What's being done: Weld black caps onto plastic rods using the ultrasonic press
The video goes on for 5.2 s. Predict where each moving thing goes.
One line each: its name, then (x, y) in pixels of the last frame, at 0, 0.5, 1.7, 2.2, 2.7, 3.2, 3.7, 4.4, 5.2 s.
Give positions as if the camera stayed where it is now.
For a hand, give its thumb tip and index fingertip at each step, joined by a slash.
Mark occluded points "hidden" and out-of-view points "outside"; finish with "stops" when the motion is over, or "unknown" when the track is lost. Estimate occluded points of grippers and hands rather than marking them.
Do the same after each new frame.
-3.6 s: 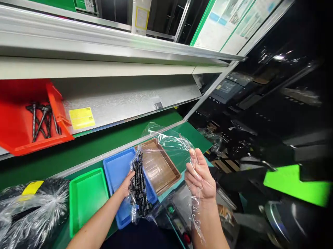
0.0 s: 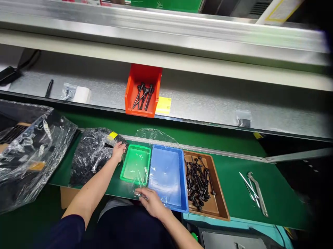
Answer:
clear plastic film sheet: (151, 163) (153, 162) (138, 165) (127, 164) (123, 164) (125, 163) (131, 164) (128, 167) (124, 171)
left hand: (125, 143)/(124, 142) (131, 180)/(128, 168) (103, 167)/(99, 167) (90, 164)/(88, 162) (88, 157)/(87, 157) (101, 177)/(99, 178) (125, 188)/(124, 191) (112, 190)/(111, 192) (108, 204)/(104, 198)
right hand: (141, 198)/(135, 190) (135, 194)/(128, 195) (153, 200)/(151, 201) (146, 189)/(148, 189) (151, 173)/(154, 176) (149, 173)/(152, 176) (148, 172)/(151, 175) (144, 175)/(147, 178) (144, 183)/(148, 181)

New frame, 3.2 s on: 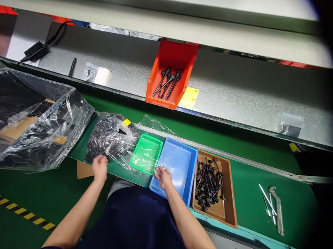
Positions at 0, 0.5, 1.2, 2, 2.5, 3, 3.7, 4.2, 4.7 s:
clear plastic film sheet: (136, 151) (142, 153) (139, 155) (135, 158) (133, 163) (129, 163) (133, 166) (135, 168) (133, 165)
left hand: (113, 160)/(111, 160) (135, 174)/(133, 176) (122, 173)/(121, 174) (117, 184)/(114, 178) (114, 192)/(111, 186) (91, 193)/(88, 185) (85, 185)/(81, 185) (89, 190)/(84, 192) (89, 177)/(85, 178)
right hand: (159, 164)/(162, 168) (159, 163)/(161, 167) (154, 166)/(157, 169) (153, 173)/(157, 172) (153, 180)/(157, 180) (173, 157)/(175, 159) (174, 154)/(177, 154) (175, 167)/(177, 168) (174, 143)/(173, 144)

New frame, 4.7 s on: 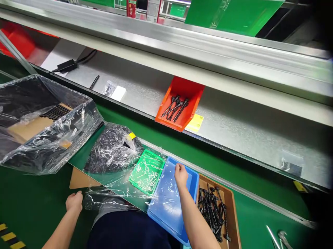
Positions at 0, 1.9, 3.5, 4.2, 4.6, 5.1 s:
clear plastic film sheet: (133, 181) (137, 167) (127, 166) (128, 168) stops
left hand: (85, 187)/(80, 188) (110, 137)/(108, 140) (139, 134)/(139, 130) (156, 145)/(156, 145) (152, 142)/(152, 142) (158, 147)/(159, 138)
right hand: (177, 164)/(176, 166) (174, 151)/(177, 150) (168, 150)/(167, 149) (160, 150)/(160, 148) (172, 148)/(169, 149) (172, 145)/(167, 147)

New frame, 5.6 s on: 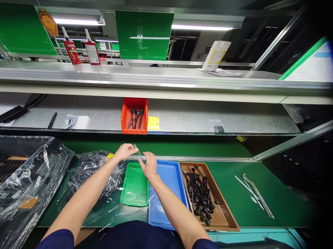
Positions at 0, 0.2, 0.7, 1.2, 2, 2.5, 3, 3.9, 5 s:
clear plastic film sheet: (113, 189) (113, 189) (113, 187) (112, 185) (112, 180) (111, 185) stops
left hand: (138, 150)/(133, 153) (139, 149)/(132, 153) (139, 143)/(130, 149) (135, 137)/(127, 144) (130, 135)/(124, 140) (141, 170)/(141, 166) (155, 178)/(157, 177) (158, 173)/(156, 176) (140, 190)/(149, 178)
right hand: (141, 158)/(142, 153) (144, 156)/(141, 157) (143, 157)/(143, 156) (150, 164)/(149, 167) (158, 176)/(157, 175) (158, 178)/(158, 181) (157, 178)/(157, 182) (157, 177)/(157, 180) (164, 182)/(165, 184)

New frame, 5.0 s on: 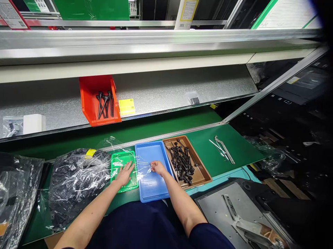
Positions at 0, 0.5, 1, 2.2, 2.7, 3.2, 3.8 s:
clear plastic film sheet: (95, 183) (95, 183) (93, 185) (97, 187) (90, 178) (100, 170) (101, 171)
left hand: (128, 178)/(135, 164) (128, 178)/(135, 164) (128, 180)/(135, 166) (34, 198)/(31, 200) (23, 180)/(23, 186) (54, 153)/(52, 158) (55, 149)/(53, 156)
right hand: (150, 164)/(151, 165) (145, 165)/(148, 165) (147, 165)/(149, 167) (114, 143)/(117, 146) (125, 137)/(129, 138) (136, 138)/(139, 140) (138, 137)/(140, 140)

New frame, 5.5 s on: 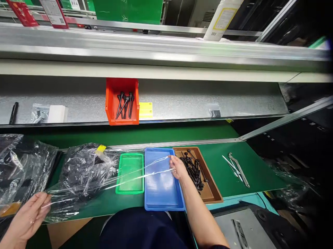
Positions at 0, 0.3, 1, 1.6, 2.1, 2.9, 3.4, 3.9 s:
clear plastic film sheet: (109, 180) (110, 156) (172, 138) (199, 164) (199, 173) (187, 176) (165, 180) (165, 180)
right hand: (170, 155)/(169, 157) (170, 136)/(171, 137) (217, 134)/(217, 136) (239, 182)/(240, 187) (243, 188)/(245, 192) (164, 198)/(161, 196) (142, 194)/(141, 197) (102, 178)/(97, 173)

